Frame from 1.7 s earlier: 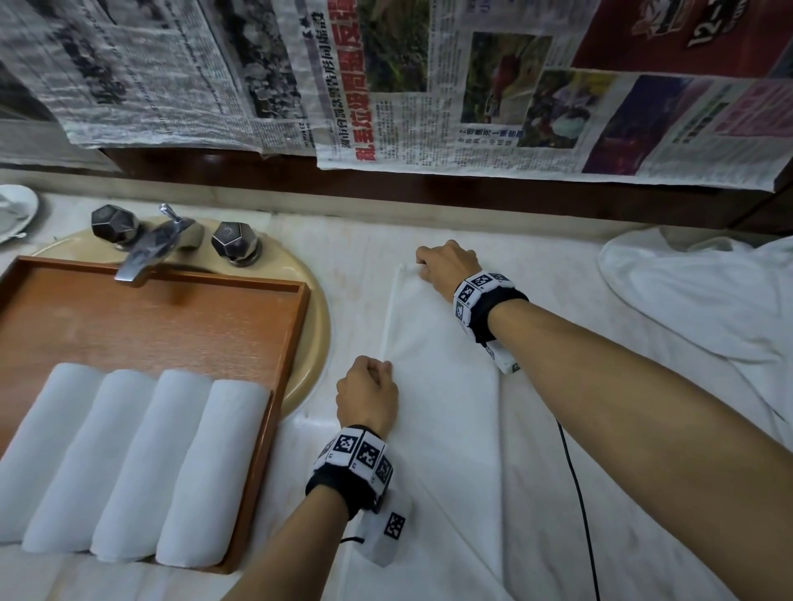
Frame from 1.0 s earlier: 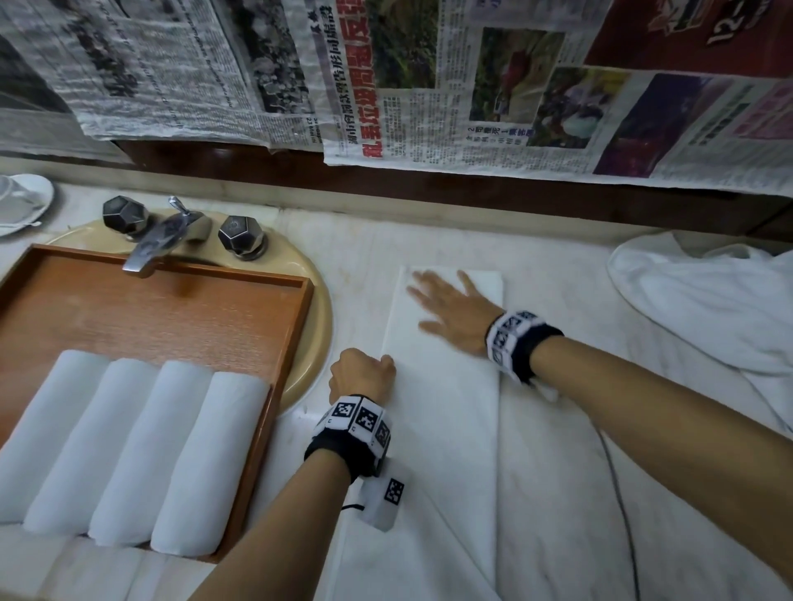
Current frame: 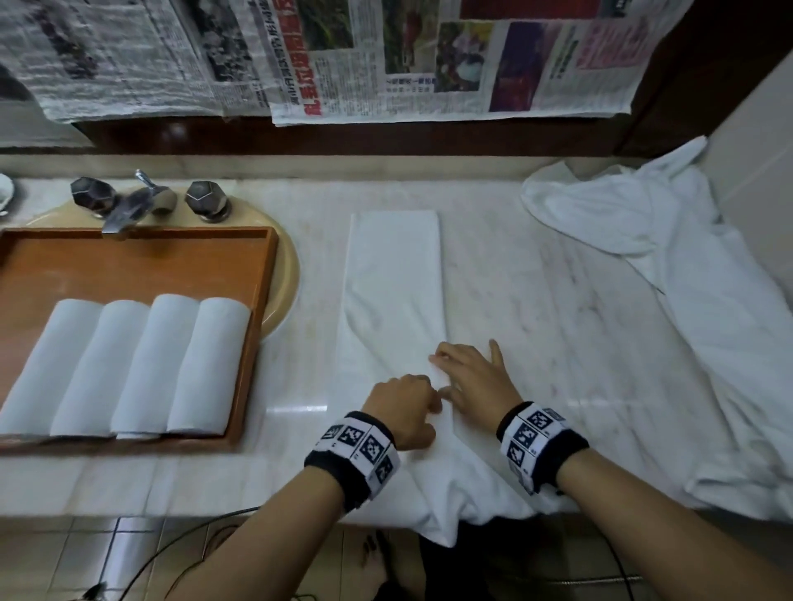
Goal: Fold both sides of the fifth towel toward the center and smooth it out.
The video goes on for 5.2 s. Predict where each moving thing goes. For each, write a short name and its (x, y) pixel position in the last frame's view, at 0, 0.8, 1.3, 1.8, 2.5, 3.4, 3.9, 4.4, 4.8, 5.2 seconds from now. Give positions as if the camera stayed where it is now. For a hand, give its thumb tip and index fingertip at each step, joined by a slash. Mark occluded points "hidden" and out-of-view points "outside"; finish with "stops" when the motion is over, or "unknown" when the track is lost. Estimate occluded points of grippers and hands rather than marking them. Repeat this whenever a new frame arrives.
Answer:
white hand towel: (396, 347) (396, 364) (394, 371) (391, 366) (392, 371) (391, 359) (392, 355) (390, 356) (397, 353) (396, 339)
left hand: (428, 426)/(439, 410) (406, 532)/(430, 506) (349, 534)/(360, 541) (350, 496)/(332, 475) (348, 485)/(335, 476) (335, 471)/(334, 481) (335, 442)/(333, 451) (335, 392)/(321, 380) (370, 316)/(333, 305) (364, 268)/(338, 258)
right hand: (437, 383)/(429, 352) (433, 430)/(435, 367) (434, 428)/(436, 370) (436, 444)/(459, 437) (446, 469)/(453, 425) (372, 399)/(357, 397) (358, 360)/(334, 367) (362, 330)/(353, 302) (414, 319)/(428, 285) (417, 302)/(430, 271)

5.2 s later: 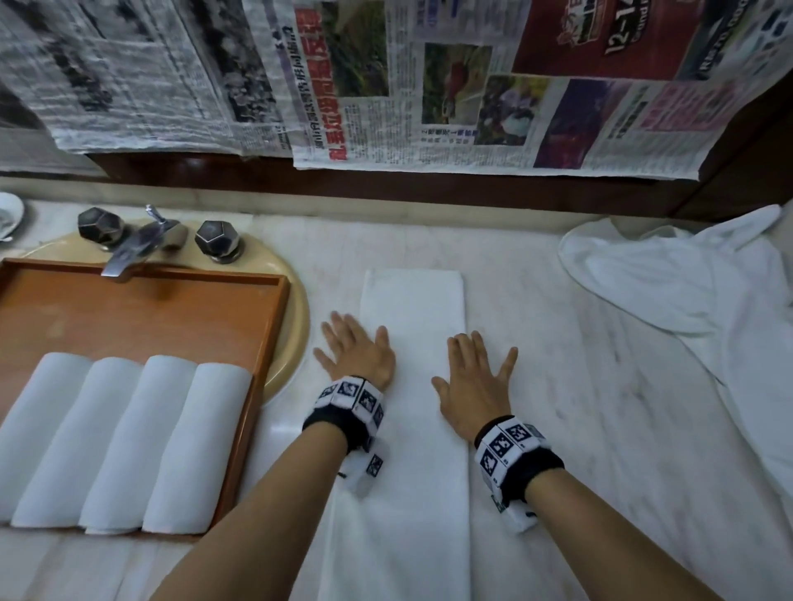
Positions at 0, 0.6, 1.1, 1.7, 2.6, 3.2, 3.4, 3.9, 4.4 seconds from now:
white hand towel: (411, 415) (424, 375) (424, 386) (419, 410) (421, 407) (421, 391) (421, 395) (421, 412) (418, 418)
left hand: (381, 332)/(354, 314) (419, 313)/(418, 281) (421, 342)/(419, 306) (377, 415)/(362, 375) (408, 453)/(402, 408) (370, 434)/(352, 393) (404, 490)/(402, 440) (381, 544)/(380, 487) (315, 539)/(323, 539)
right hand: (438, 374)/(454, 337) (454, 300)/(466, 273) (442, 341)/(448, 307) (471, 427)/(492, 387) (435, 458)/(449, 409) (461, 446)/(487, 402) (430, 495)/(443, 442) (444, 542)/(459, 486) (409, 593)/(416, 583)

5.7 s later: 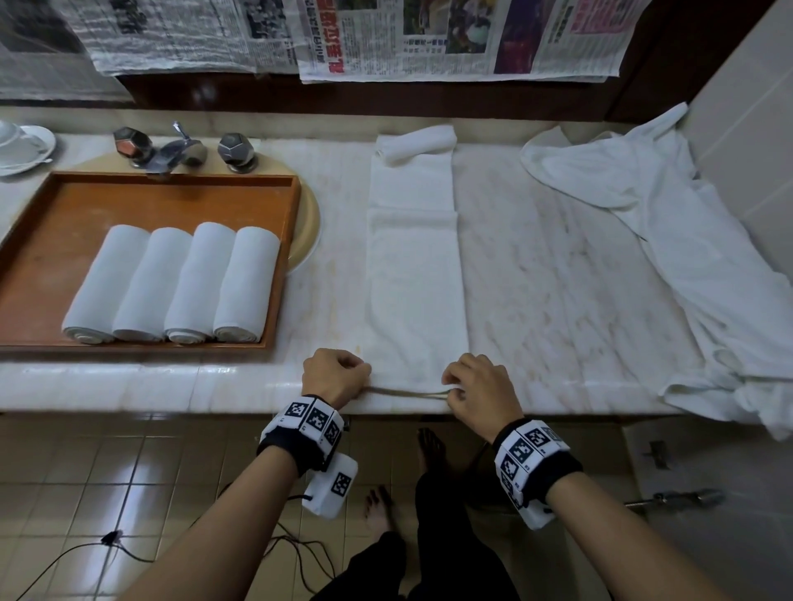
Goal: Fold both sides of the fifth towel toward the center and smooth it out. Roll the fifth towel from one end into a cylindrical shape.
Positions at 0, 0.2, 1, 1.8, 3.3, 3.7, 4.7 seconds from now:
white hand towel: (415, 258) (415, 258) (417, 259) (419, 255) (417, 244) (419, 240) (417, 248)
left hand: (368, 365)/(370, 372) (373, 359)/(366, 371) (384, 368)/(375, 382) (398, 323)/(374, 299) (407, 240)/(399, 216) (398, 282)/(384, 254) (385, 366)/(386, 361)
right hand: (453, 390)/(445, 385) (443, 391)/(440, 379) (427, 384)/(423, 377) (438, 328)/(456, 300) (430, 245)/(437, 219) (453, 291)/(470, 264) (445, 369)/(439, 361)

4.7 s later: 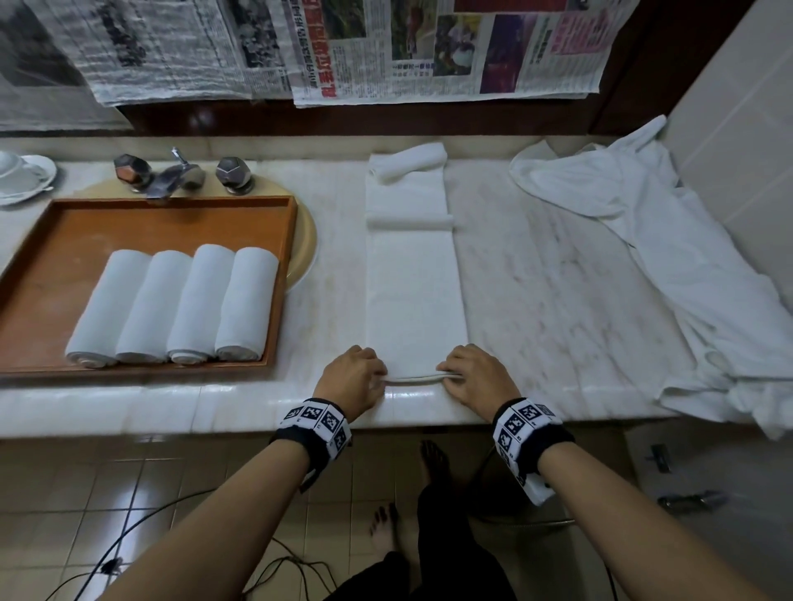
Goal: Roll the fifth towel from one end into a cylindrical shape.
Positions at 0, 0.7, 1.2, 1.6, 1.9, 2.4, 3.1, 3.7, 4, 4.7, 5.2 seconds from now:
left hand: (385, 379)/(385, 374) (377, 365)/(375, 364) (372, 367)/(384, 365) (393, 368)/(386, 363) (386, 365)/(382, 356) (381, 353)/(381, 352) (392, 356)/(390, 348) (387, 352)/(387, 349) (388, 355)/(396, 354) (391, 351)/(396, 340) (392, 342)/(400, 337)
right hand: (444, 380)/(438, 373) (462, 362)/(459, 364) (462, 374)/(454, 374) (452, 379)/(451, 378) (449, 359)/(443, 355) (456, 347)/(451, 352) (448, 359)/(444, 355) (454, 354)/(453, 353) (445, 356)/(442, 358) (451, 355)/(440, 347) (446, 344)/(436, 342)

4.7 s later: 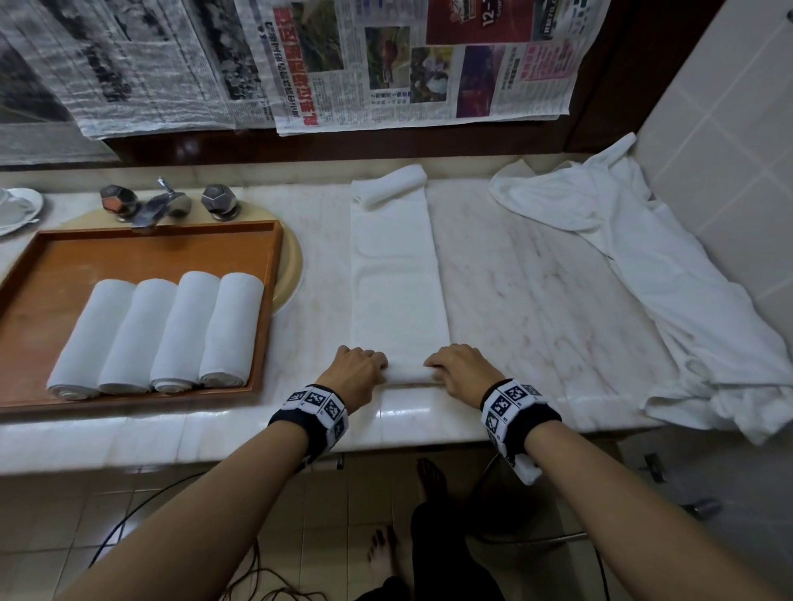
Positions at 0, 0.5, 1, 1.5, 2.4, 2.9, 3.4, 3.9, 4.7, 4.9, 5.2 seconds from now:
white hand towel: (396, 281) (396, 280) (396, 279) (394, 286) (394, 284) (394, 284) (395, 282) (394, 285) (392, 288) (391, 288) (393, 301)
left hand: (378, 371)/(383, 360) (378, 362)/(386, 357) (374, 400)/(382, 386) (385, 373)/(390, 365) (381, 400)/(390, 388) (387, 392)/(398, 373) (379, 378)/(398, 363) (378, 391)/(395, 371) (386, 367)/(394, 365) (389, 367)/(400, 358) (392, 380)/(400, 372)
right hand: (437, 373)/(426, 366) (432, 362)/(422, 360) (435, 390)/(419, 375) (425, 370)/(416, 367) (429, 383)/(409, 367) (422, 389)/(408, 365) (424, 391)/(413, 364) (428, 384)/(413, 365) (423, 397)/(412, 357) (420, 375)/(409, 353) (428, 384)/(416, 359)

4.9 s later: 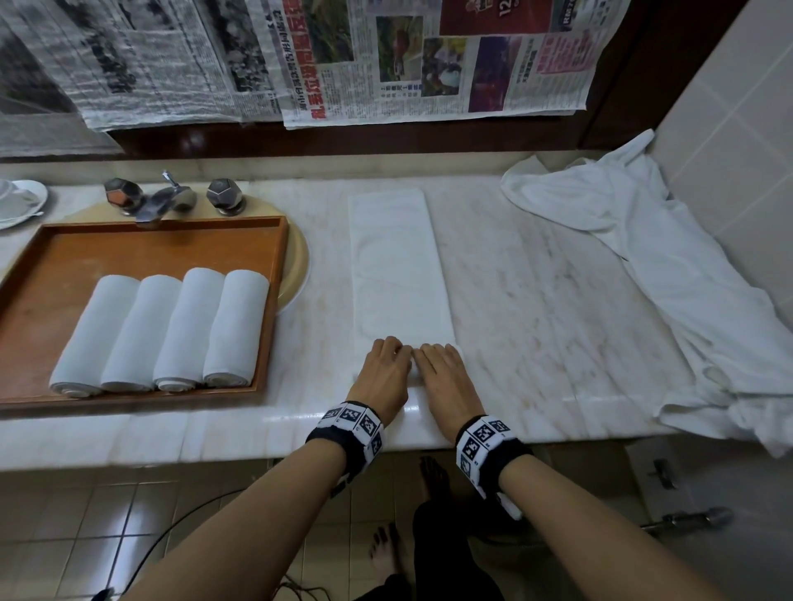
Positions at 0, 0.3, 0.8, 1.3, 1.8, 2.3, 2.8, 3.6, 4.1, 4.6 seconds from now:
white hand towel: (399, 288) (401, 301) (402, 300) (401, 301) (402, 310) (403, 324) (401, 326) (404, 319) (399, 331) (398, 325)
left hand: (396, 369)/(407, 360) (399, 383)/(407, 374) (396, 398)/(407, 367) (389, 383)/(408, 356) (394, 382)/(412, 354) (396, 402)/(410, 378) (400, 405)/(412, 373) (398, 381)/(408, 363) (395, 394)/(404, 362) (399, 369)/(403, 350)
right hand: (428, 377)/(416, 354) (436, 387)/(424, 361) (437, 389)/(421, 369) (437, 384)/(420, 363) (436, 399)/(421, 363) (433, 393)/(426, 375) (429, 389)/(419, 370) (421, 398)/(420, 356) (423, 375)/(414, 353) (430, 368)/(412, 352)

